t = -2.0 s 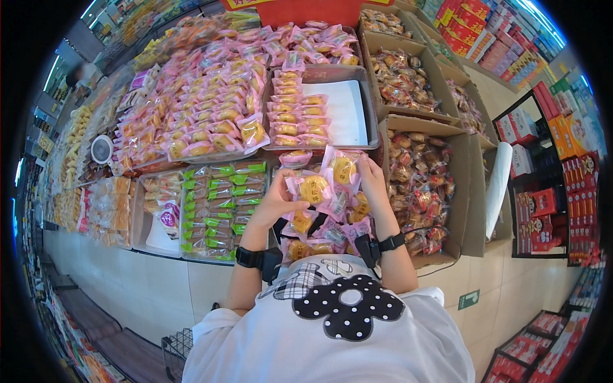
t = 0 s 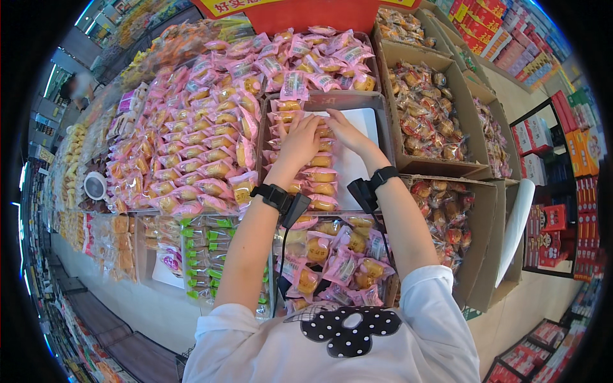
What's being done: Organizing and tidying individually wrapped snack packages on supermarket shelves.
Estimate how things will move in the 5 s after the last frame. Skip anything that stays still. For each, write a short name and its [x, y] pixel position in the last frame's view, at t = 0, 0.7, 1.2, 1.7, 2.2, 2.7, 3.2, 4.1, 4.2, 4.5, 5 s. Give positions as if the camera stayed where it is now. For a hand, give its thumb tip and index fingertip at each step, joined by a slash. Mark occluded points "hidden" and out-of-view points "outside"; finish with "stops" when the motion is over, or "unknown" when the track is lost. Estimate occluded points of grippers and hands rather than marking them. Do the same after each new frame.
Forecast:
pink-wrapped cake: hidden [344, 244] [342, 246] [346, 258] [342, 269] [351, 267] [346, 264] [369, 127] [366, 110] [353, 94] [344, 104]
pink-wrapped cake: hidden [317, 240] [317, 240] [317, 240] [309, 258] [322, 246] [319, 259] [356, 136] [358, 117] [349, 104] [343, 117]
left hand: [314, 135]/[316, 118] [301, 193]/[303, 173] [298, 265]/[276, 242] [298, 268]/[287, 244] [284, 281]/[293, 282] [293, 263]/[288, 249] [325, 281]/[323, 253] [340, 176]/[331, 149] [343, 162]/[330, 132] [337, 133]/[326, 109] [338, 138]/[331, 126]
right hand: [324, 120]/[322, 111] [342, 136]/[340, 124] [339, 281]/[342, 245] [363, 249]/[353, 232] [359, 257]/[351, 245] [363, 264]/[357, 242] [352, 274]/[352, 247] [366, 157]/[373, 110] [364, 124]/[370, 92] [355, 113]/[362, 90] [351, 122]/[344, 96]

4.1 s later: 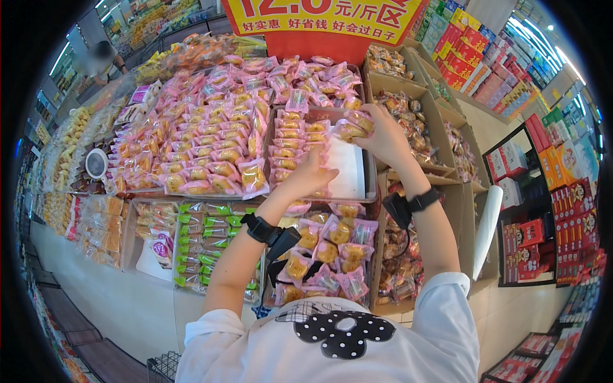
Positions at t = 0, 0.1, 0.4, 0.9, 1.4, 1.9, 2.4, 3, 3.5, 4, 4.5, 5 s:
pink-wrapped cake: [359, 121] [356, 115] [346, 108] [338, 116] [318, 116] [317, 116] [314, 114] hidden hidden hidden hidden hidden
pink-wrapped cake: [349, 131] [349, 122] [341, 117] [336, 127] [316, 121] [316, 120] [316, 118] hidden hidden hidden hidden hidden
pink-wrapped cake: [297, 267] [297, 267] [297, 267] [297, 267] [297, 267] [297, 267] [297, 267] [301, 255] [298, 258] [301, 260] [298, 260] [293, 238]
pink-wrapped cake: [326, 253] [326, 253] [326, 253] [326, 253] [326, 253] [326, 253] [326, 253] [326, 253] [330, 249] [327, 247] [331, 242] [339, 237]
left hand: [335, 160]/[327, 143] [335, 157]/[327, 134] [330, 138]/[323, 119] [331, 144]/[325, 134] [334, 147]/[325, 130] [331, 141]/[322, 122] [284, 239]/[285, 230] [298, 265]/[297, 252] [290, 266]/[286, 245] [305, 262]/[300, 236] [306, 276]/[299, 240] [296, 252]/[285, 220]
right hand: [356, 144]/[362, 110] [354, 127]/[360, 102] [346, 124]/[353, 106] [342, 131]/[338, 109] [319, 123]/[314, 112] [327, 114]/[322, 106] [393, 215]/[389, 207] outside [331, 259]/[329, 243] [333, 242]/[327, 230] [328, 250]/[329, 241] [347, 227]/[336, 225]

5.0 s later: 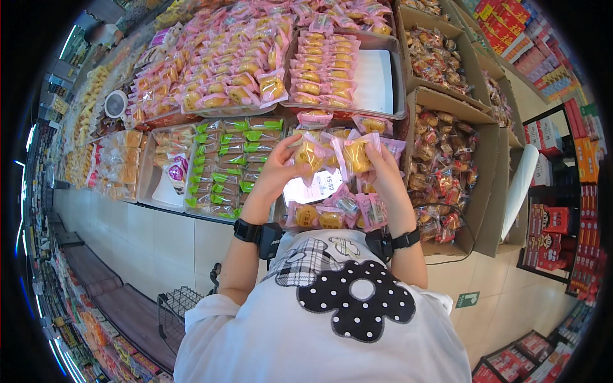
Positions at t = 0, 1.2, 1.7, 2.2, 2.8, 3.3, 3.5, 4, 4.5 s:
pink-wrapped cake: [309, 156] [363, 160] [374, 160] [378, 157] [375, 160] [361, 167] [329, 164] [305, 152] [310, 148]
pink-wrapped cake: [359, 155] [387, 159] [397, 158] [400, 154] [398, 157] [383, 166] [359, 164] [324, 157] [319, 157]
pink-wrapped cake: hidden [370, 184] [370, 184] [370, 184] hidden hidden hidden [377, 173] [367, 164]
smartphone: [314, 186] [314, 181] [320, 185] [320, 176] [191, 137] [174, 144] stops
left hand: [310, 169]/[302, 137] [321, 196]/[320, 172] [327, 202]/[325, 175] [329, 195]/[326, 159] [179, 131]/[189, 135] [190, 113]/[183, 111] [276, 149]/[274, 118] [308, 164]/[306, 148] [308, 152]/[312, 142]
right hand: [368, 144]/[357, 144] [400, 146]/[380, 140] [408, 149]/[391, 141] [411, 143]/[394, 139] [409, 147]/[392, 141] [395, 158]/[385, 147] [369, 152]/[368, 137] [367, 192]/[379, 163] [387, 189]/[387, 184]

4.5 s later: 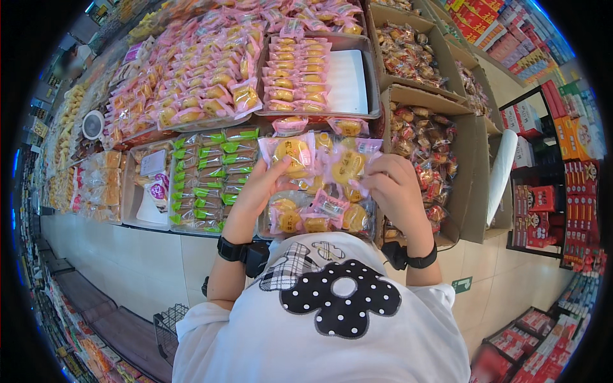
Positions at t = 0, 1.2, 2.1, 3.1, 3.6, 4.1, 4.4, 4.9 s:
pink-wrapped cake: [289, 154] [321, 160] [323, 111] [325, 77] [342, 54] [340, 56] [344, 46] [338, 44]
pink-wrapped cake: [299, 163] [329, 168] [335, 117] [318, 93] [312, 96] [316, 94] [314, 85] [345, 60]
pink-wrapped cake: [347, 166] [350, 167] [346, 49] [337, 37] stops
left hand: [287, 159]/[291, 148] [320, 176]/[327, 157] [317, 126]/[321, 110] [316, 95]/[314, 87] [308, 103]/[300, 85] [312, 103]/[302, 84] [312, 94]/[304, 79] [330, 95]/[334, 76]
right hand: [369, 188]/[368, 184] [348, 189]/[355, 144] [352, 47]/[354, 40] [335, 84]/[326, 71] [348, 59]/[347, 49] [345, 61]/[341, 50] [348, 51]/[346, 37] [348, 65]/[347, 55]

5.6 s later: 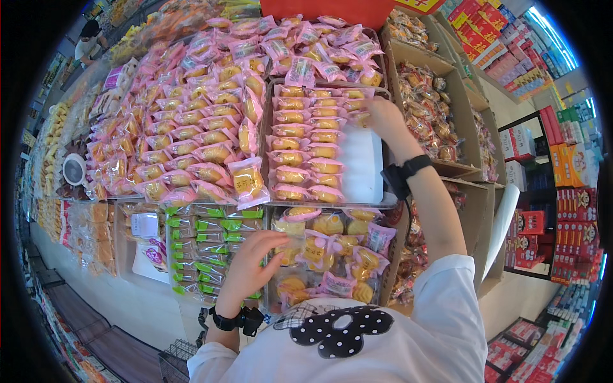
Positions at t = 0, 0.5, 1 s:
pink-wrapped cake: [360, 119] [360, 114] [357, 131]
left hand: [282, 258]/[286, 241] [291, 269]/[293, 254] [307, 299]/[313, 284]
right hand: [369, 122]/[365, 108] [361, 121]/[362, 100] [351, 294]/[349, 269]

